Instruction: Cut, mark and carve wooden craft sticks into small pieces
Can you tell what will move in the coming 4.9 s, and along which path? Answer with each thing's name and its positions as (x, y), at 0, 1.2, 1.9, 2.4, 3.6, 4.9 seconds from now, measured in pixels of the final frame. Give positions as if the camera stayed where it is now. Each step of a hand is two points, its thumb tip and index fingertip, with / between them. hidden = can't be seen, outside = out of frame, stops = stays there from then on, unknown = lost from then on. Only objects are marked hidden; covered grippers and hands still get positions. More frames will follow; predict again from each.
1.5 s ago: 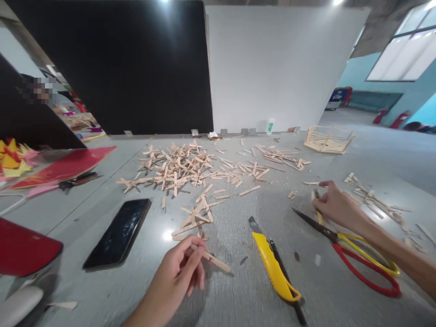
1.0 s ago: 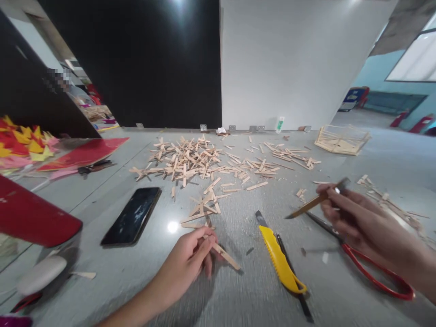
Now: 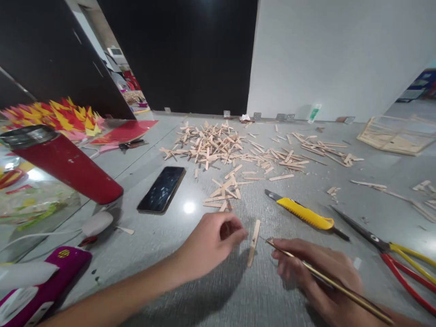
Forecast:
wooden craft stick: (253, 243) (258, 233) (261, 236) (262, 235) (261, 236) (255, 226)
slim metal craft knife: (326, 279) (313, 274) (302, 284) (303, 286) (300, 291) hidden
left hand: (255, 240)/(244, 242) (256, 245)/(254, 273) (256, 250)/(256, 277) (256, 250)/(256, 276) (255, 250)/(255, 273) (260, 238)/(263, 263)
right hand: (291, 259)/(275, 248) (283, 247)/(270, 243) (276, 257)/(269, 267) (276, 257)/(268, 268) (273, 261)/(271, 279) unknown

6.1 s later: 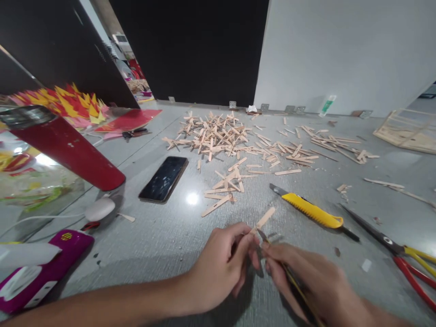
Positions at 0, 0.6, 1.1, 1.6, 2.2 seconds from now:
slim metal craft knife: (292, 280) (309, 231) (322, 241) (308, 229) (327, 240)
left hand: (259, 232)/(256, 258) (268, 235)/(263, 254) (280, 248)/(270, 262) (279, 249)/(264, 268) (268, 231)/(263, 257)
right hand: (274, 268)/(257, 255) (275, 221)/(272, 238) (273, 222)/(276, 239) (270, 218)/(275, 242) (277, 222)/(280, 241)

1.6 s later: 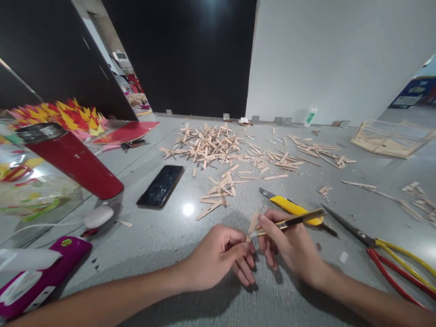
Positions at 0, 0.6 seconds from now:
slim metal craft knife: (287, 223) (304, 232)
left hand: (263, 241)/(252, 262) (253, 227)/(251, 252)

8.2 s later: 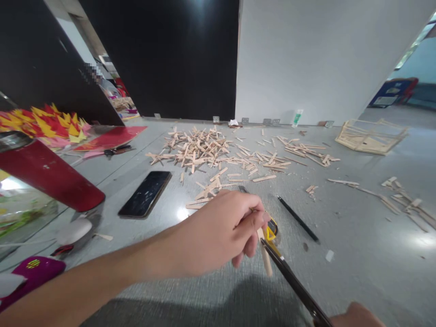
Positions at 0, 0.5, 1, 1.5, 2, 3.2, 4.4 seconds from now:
wooden craft stick: (264, 253) (268, 251) (236, 240) (222, 214) (232, 215) (238, 222) (251, 229)
slim metal craft knife: (274, 247) (274, 247) (274, 247) (252, 237) (236, 244) (226, 242) (240, 265)
scissors with red and yellow handles: hidden hidden (353, 240) (347, 228) stops
left hand: (267, 214)/(258, 244) (267, 214)/(259, 238) (232, 232)/(225, 245) (230, 223)/(229, 238) (231, 223)/(234, 238) (234, 247)/(240, 227) (235, 254)/(240, 260)

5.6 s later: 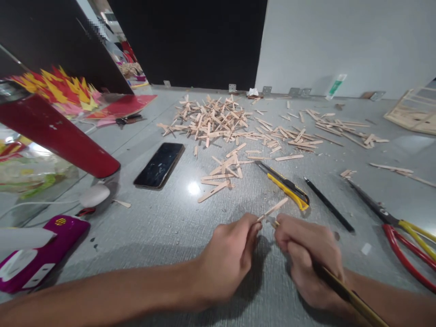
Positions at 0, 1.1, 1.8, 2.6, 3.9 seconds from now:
wooden craft stick: (272, 210) (259, 196) (264, 199) (263, 193) (264, 200)
slim metal craft knife: (327, 276) (299, 268) (321, 252) (320, 247) (317, 258)
left hand: (257, 229)/(260, 240) (264, 206)/(264, 232) (267, 211)/(267, 229) (260, 205)/(262, 231) (257, 211)/(254, 228)
right hand: (289, 238)/(294, 263) (276, 241)/(268, 254) (285, 220)/(281, 226) (281, 220)/(271, 219) (281, 230)/(275, 224)

